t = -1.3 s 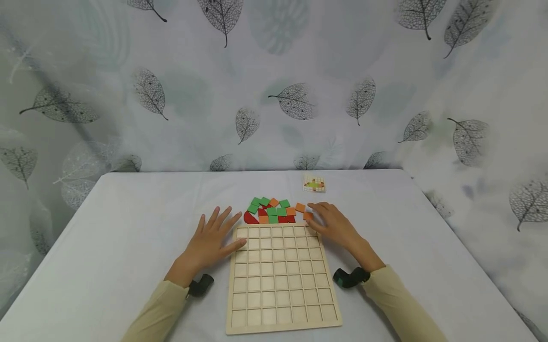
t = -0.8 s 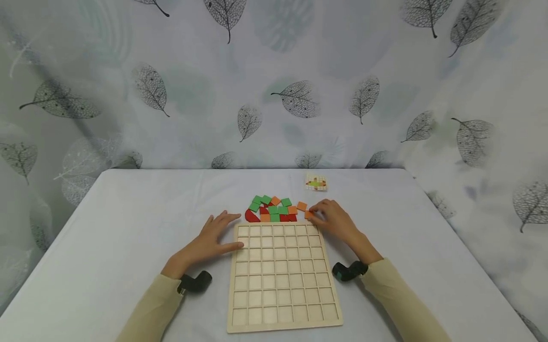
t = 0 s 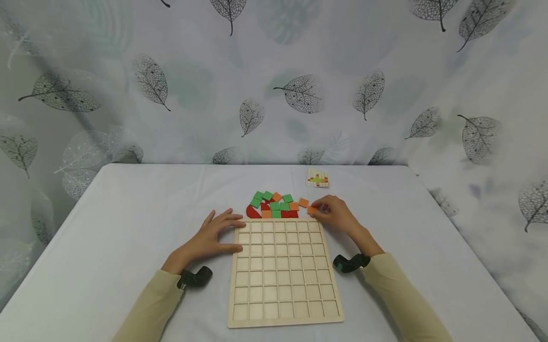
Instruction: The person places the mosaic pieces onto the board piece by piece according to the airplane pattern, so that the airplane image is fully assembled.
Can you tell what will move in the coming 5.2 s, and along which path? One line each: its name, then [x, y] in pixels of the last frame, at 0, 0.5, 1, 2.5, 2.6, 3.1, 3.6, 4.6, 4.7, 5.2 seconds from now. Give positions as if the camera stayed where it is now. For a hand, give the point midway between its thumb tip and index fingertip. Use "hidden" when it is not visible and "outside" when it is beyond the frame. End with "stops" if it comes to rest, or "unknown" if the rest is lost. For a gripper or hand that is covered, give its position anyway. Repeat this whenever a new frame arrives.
orange square tile: [311, 210] [314, 210] [316, 217] [322, 242] [322, 243] [322, 250] [322, 258] stops
right hand: [313, 211] [316, 212] [319, 219] [326, 242] [326, 244] [326, 252] [325, 261] [323, 259] [325, 257] [322, 253]

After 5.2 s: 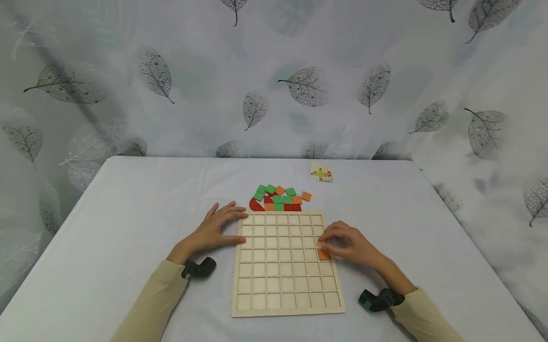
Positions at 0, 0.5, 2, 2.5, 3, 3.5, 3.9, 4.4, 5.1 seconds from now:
right hand: [325, 246] [319, 238] [301, 211] [299, 208] [297, 206] [298, 208] [298, 210] [300, 208] [302, 207]

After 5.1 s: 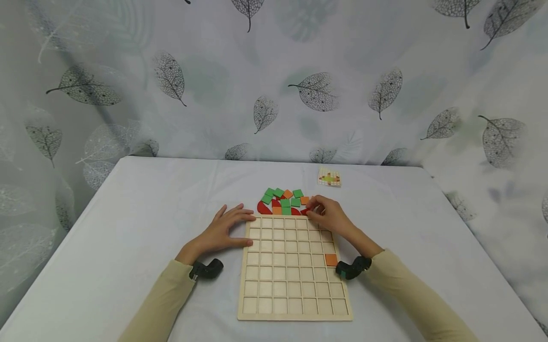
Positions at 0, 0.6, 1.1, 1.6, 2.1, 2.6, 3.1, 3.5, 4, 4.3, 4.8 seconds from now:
red quarter-circle tile: [304, 212] [309, 209] [312, 215] [313, 217] [319, 221] [326, 221] [328, 228] [330, 232] [330, 242] [329, 244] [328, 246]
right hand: [310, 211] [309, 208] [313, 212] [316, 215] [324, 219] [327, 219] [332, 227] [334, 231] [335, 239] [335, 242] [334, 246]

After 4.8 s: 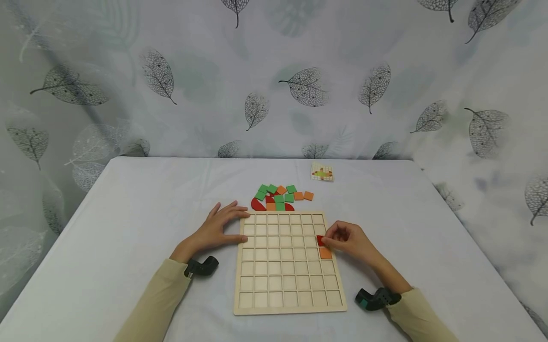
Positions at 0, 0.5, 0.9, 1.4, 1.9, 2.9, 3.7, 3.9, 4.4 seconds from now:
right hand: [327, 240] [323, 239] [323, 239] [324, 237] [322, 229] [304, 220] [296, 211] [295, 210] [290, 207]

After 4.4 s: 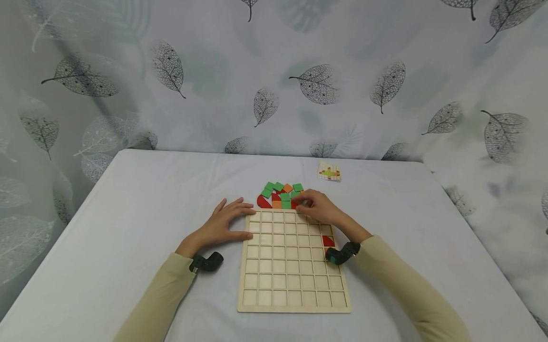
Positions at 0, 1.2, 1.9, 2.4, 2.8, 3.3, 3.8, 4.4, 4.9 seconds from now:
red quarter-circle tile: [295, 205] [297, 205] [302, 209] [308, 213] [312, 218] [315, 223] [320, 229] [324, 235] [327, 242]
right hand: [297, 206] [298, 201] [304, 205] [310, 208] [313, 212] [316, 217] [322, 223] [328, 231] [332, 239]

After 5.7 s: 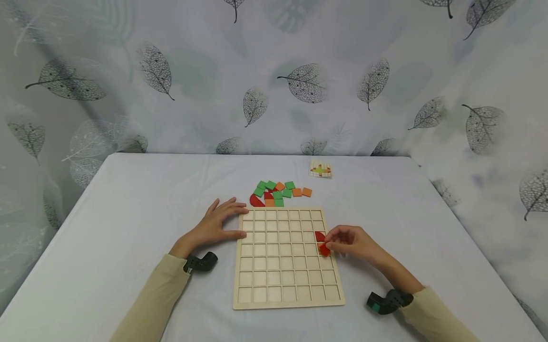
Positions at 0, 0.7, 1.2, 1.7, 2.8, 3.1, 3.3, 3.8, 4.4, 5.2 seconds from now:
red quarter-circle tile: [325, 250] [325, 260] stops
right hand: [329, 244] [329, 255] [331, 257] [328, 260] [325, 243] [324, 237] [323, 233] [323, 224] [321, 214] [318, 199]

